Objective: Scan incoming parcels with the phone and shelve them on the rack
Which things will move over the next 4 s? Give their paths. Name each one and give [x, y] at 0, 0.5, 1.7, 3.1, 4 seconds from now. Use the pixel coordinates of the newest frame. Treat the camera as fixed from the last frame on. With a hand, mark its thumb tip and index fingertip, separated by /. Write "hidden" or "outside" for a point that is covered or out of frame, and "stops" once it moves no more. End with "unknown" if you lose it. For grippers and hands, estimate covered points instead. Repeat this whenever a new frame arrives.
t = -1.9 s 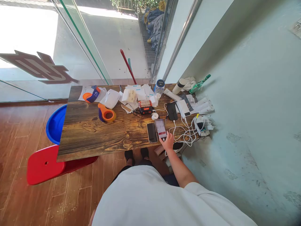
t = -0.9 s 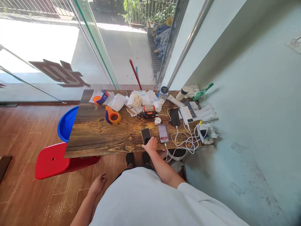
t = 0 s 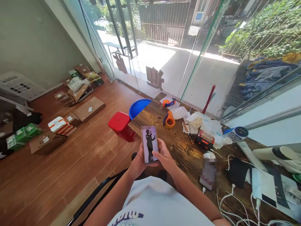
smartphone with tan case: [150, 144] [86, 124] outside outside outside
left hand: [143, 148]/[148, 139] [73, 126]/[86, 120] unknown
right hand: [152, 153]/[154, 138] [84, 124]/[87, 119] outside outside outside

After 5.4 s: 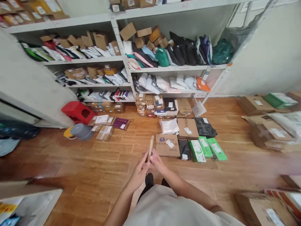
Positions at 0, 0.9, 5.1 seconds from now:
smartphone with tan case: [150, 149] [173, 107] hidden
flat brown cardboard parcel with white label: [128, 31] [128, 31] [154, 49]
left hand: [150, 163]/[149, 151] [169, 106]/[169, 108] [145, 46]/[146, 46]
right hand: [151, 157]/[147, 151] [180, 104]/[173, 103] unknown

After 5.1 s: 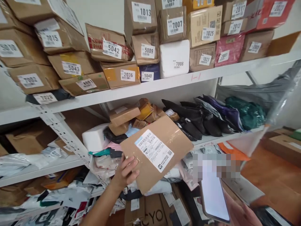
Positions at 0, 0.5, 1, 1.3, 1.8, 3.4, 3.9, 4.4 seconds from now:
smartphone with tan case: hidden [194, 186] [192, 176] [196, 178] [227, 199] hidden hidden hidden
flat brown cardboard parcel with white label: [156, 153] [177, 149] [181, 150] [180, 153] [178, 171] outside outside [227, 179]
left hand: [135, 167]/[138, 173] [156, 150]/[158, 154] [159, 150]/[161, 154] [158, 153]/[161, 156] [164, 167]/[167, 173] outside outside [211, 180]/[216, 182]

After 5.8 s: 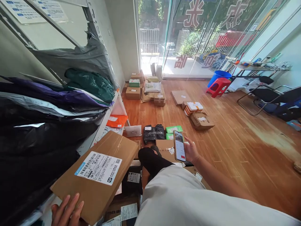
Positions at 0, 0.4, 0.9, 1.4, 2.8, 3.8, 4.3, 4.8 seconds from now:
smartphone with tan case: [180, 146] [178, 144] [168, 133] [143, 100] [152, 86] [137, 65] [138, 66] [139, 71]
flat brown cardboard parcel with white label: [96, 174] [101, 172] [117, 154] hidden [133, 102] [128, 89] stops
left hand: [84, 200]/[86, 205] [89, 199]/[92, 200] [102, 175]/[106, 173] unknown
right hand: [183, 137]/[175, 138] [181, 136]/[176, 139] [170, 127]/[166, 129] [145, 95]/[142, 97] [158, 82]/[153, 86] [144, 60]/[132, 66] [147, 64]/[133, 67] [146, 74]/[135, 70]

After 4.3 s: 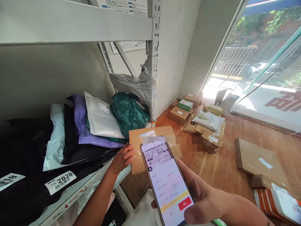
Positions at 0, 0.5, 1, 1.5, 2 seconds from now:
smartphone with tan case: [167, 183] [167, 179] [164, 178] [162, 175] [174, 156]
flat brown cardboard parcel with white label: [154, 148] [154, 148] [153, 146] [152, 145] [142, 157]
left hand: [131, 155]/[134, 158] [132, 155]/[135, 158] [131, 153]/[133, 157] [131, 152]/[133, 155] [123, 163]/[126, 168]
right hand: [193, 220]/[160, 163] [179, 221]/[163, 164] outside/[158, 162] outside/[157, 159] [184, 183]/[171, 143]

